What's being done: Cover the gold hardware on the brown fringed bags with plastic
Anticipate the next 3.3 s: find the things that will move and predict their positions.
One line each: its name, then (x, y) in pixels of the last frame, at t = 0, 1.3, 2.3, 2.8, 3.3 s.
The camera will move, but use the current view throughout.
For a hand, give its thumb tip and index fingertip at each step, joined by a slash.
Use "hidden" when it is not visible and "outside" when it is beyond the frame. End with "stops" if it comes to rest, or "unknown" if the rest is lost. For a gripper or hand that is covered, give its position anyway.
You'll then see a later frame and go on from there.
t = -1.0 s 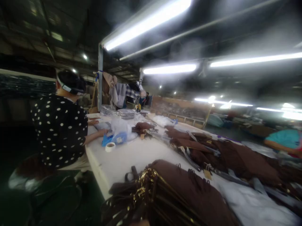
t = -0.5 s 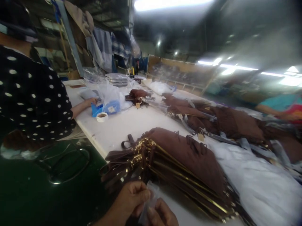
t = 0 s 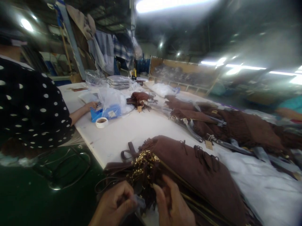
small clear plastic sleeve: (139, 203) (137, 207) (147, 191) (149, 183) (151, 184)
brown bag strap with gold clasp: (152, 183) (147, 183) (152, 172) (153, 169) (153, 169)
left hand: (137, 198)/(132, 203) (142, 192)/(136, 200) (148, 175)/(146, 192) (148, 167)/(148, 184) (153, 168)/(152, 182)
right hand: (157, 187)/(162, 179) (150, 175)/(151, 185) unknown

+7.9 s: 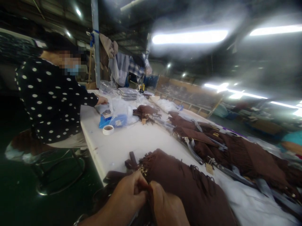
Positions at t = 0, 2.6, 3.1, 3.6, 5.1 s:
brown bag strap with gold clasp: (148, 187) hidden hidden (150, 206) (150, 200)

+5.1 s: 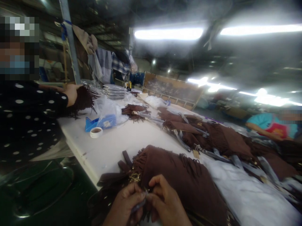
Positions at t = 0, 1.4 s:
small clear plastic sleeve: (140, 203) (138, 211)
brown bag strap with gold clasp: (145, 192) (144, 200)
right hand: (149, 195)/(151, 188) (150, 197)/(149, 203)

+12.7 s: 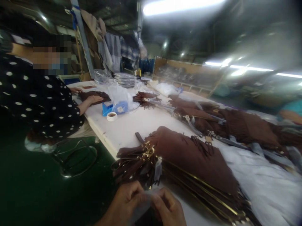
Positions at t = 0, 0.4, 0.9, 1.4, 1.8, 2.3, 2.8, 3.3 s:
small clear plastic sleeve: (144, 204) (131, 193) (105, 196) (100, 200) (99, 198) (96, 205) (97, 202) (98, 202)
brown bag strap with gold clasp: hidden hidden (139, 164) (131, 166) (127, 170) (126, 171) (126, 170) (128, 172)
left hand: (148, 195)/(142, 203) (136, 188)/(136, 194) (114, 185)/(110, 194) (111, 187)/(107, 195) (110, 185)/(107, 193) (106, 194)/(102, 201) (103, 194)/(104, 205) (106, 193)/(107, 201)
right hand: (153, 194)/(155, 204) (140, 184)/(140, 195) (133, 166)/(136, 169) (130, 164)/(129, 171) (118, 176)/(124, 168) (117, 176)/(120, 176) (117, 174)/(120, 173) (119, 177)/(121, 176)

